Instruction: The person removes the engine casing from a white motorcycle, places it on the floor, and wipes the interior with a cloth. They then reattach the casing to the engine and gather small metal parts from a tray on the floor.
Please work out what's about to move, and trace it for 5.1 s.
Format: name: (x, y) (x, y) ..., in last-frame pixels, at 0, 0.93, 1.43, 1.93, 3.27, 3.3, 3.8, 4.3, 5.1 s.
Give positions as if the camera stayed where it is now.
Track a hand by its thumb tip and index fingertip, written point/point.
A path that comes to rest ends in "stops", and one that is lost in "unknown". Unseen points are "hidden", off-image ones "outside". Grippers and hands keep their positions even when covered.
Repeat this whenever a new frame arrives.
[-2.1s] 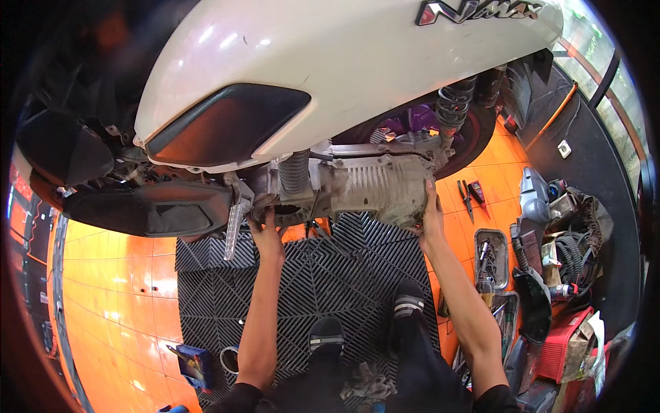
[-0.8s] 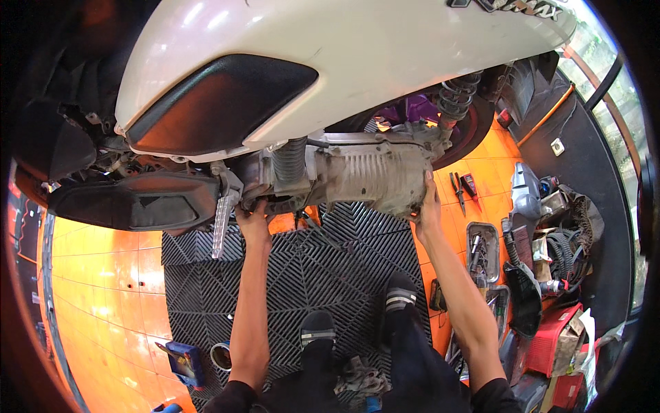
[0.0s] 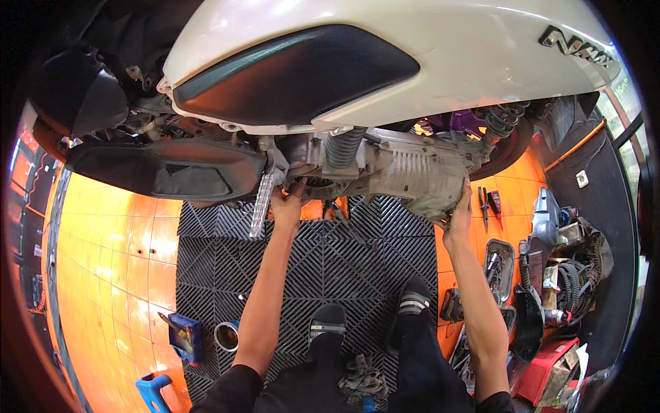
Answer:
left hand: (303, 181)/(291, 172) (304, 179)/(296, 170) (288, 171)/(298, 165) stops
right hand: (469, 181)/(459, 183) (470, 178)/(460, 183) (469, 178)/(458, 180) (470, 180)/(461, 179) (473, 177)/(461, 177) (473, 176)/(461, 176) (473, 175)/(461, 172) stops

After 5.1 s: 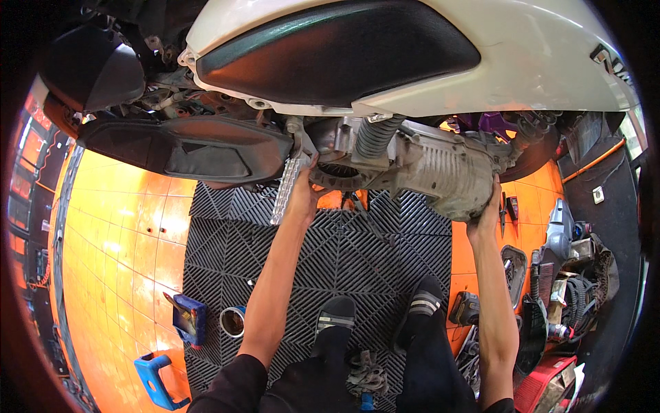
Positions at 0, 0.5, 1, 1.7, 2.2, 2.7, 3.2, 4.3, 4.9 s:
grey metal engine casing: (406, 165) (407, 166) (406, 166) (405, 167) (404, 167) (404, 166) (404, 166) (392, 158) (398, 161)
ribbed grey air duct hose: (374, 139) (374, 139) (374, 139) (374, 139) (374, 139) (374, 139) (374, 139) (400, 145) (408, 142)
right hand: (499, 179)/(487, 172) (499, 180)/(490, 171) (499, 176)/(485, 175) (498, 178)/(483, 174) (496, 181)/(484, 177) (498, 180)/(483, 173) (498, 178)/(484, 175) (390, 156)/(400, 136) (451, 173)/(470, 141)

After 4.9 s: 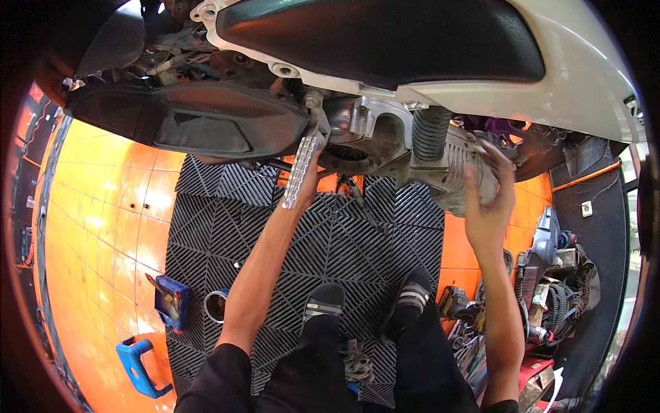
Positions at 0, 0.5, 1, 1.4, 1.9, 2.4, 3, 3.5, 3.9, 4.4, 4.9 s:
right hand: (467, 171)/(489, 143) (500, 177)/(491, 179) (494, 177)/(489, 176) (494, 176)/(490, 175) (500, 176)/(493, 176) (495, 182)/(488, 182) (496, 183)/(488, 181) (498, 177)/(488, 174) stops

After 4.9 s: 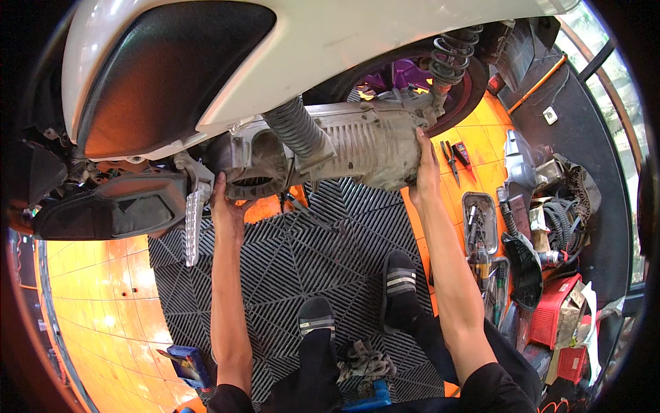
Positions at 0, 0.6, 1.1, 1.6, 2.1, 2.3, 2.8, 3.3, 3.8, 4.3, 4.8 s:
grey metal engine casing: (323, 152) (321, 152) (322, 165) (340, 251) (336, 283) (325, 285) (324, 264) (328, 249) (355, 276) (320, 296) (318, 295)
left hand: (220, 175)/(232, 168) (220, 174)/(235, 168) (224, 186)/(229, 178) (224, 266)/(238, 242) (223, 280)/(248, 262) (222, 293)/(242, 273) (234, 246)/(247, 243) (239, 221)/(248, 226) (312, 238)/(314, 221) (327, 274)/(314, 223) (320, 276)/(311, 224)
right hand: (422, 130)/(412, 129) (420, 130)/(410, 128) (426, 148)/(415, 144) (449, 234)/(435, 219) (445, 255)/(426, 240) (429, 253)/(411, 246) (436, 259)/(442, 249) (519, 363)/(521, 359) (537, 327)/(536, 317) (313, 373)/(309, 364) (240, 359)/(233, 352)

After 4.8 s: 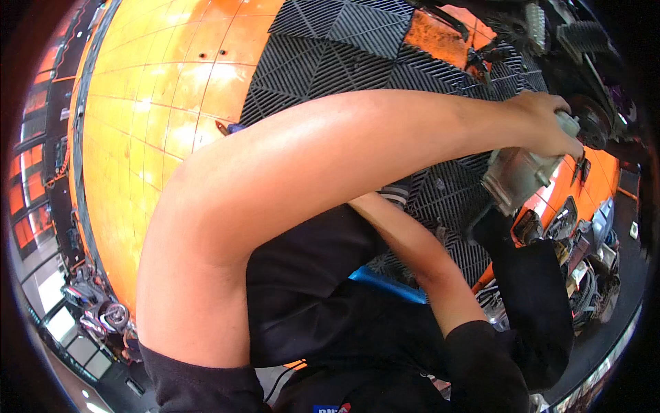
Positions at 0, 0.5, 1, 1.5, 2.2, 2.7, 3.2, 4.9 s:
grey metal engine casing: (528, 165) (527, 156) (535, 152) (523, 186) (520, 184) (515, 181) (515, 184) (540, 206)
left hand: (574, 158)/(560, 114) (569, 153)/(556, 105) (568, 126)/(557, 110) (531, 144)/(530, 95) (519, 148)/(520, 99) (508, 145)/(511, 97) (512, 151)/(514, 103) (584, 188)/(561, 142)
right hand: (320, 172)/(315, 160) (317, 168)/(310, 151) (452, 240)/(434, 225) (544, 192)/(537, 176) (491, 160)/(487, 155) (484, 154)/(479, 155) (471, 147)/(468, 144) (518, 254)/(528, 235)

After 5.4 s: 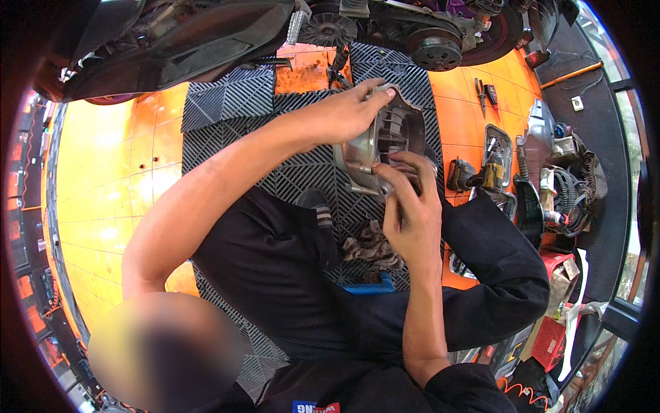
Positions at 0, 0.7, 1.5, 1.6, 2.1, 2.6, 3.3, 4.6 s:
grey metal engine casing: (382, 138) (383, 139) (386, 139) (387, 138) (387, 138) (389, 140) (364, 138) (356, 137)
left hand: (393, 92)/(381, 85) (392, 92)/(378, 84) (392, 92)/(381, 86) (392, 93)/(379, 86) (392, 92)/(377, 83) (357, 103)/(358, 90) (330, 103)/(333, 80) (296, 107)/(303, 86)
right hand: (399, 191)/(380, 167) (383, 197)/(384, 168) (385, 197)/(385, 170) (385, 197)/(383, 172) (392, 200)/(387, 175) (468, 143)/(471, 135) (436, 168)/(433, 161) (430, 166)/(430, 159)

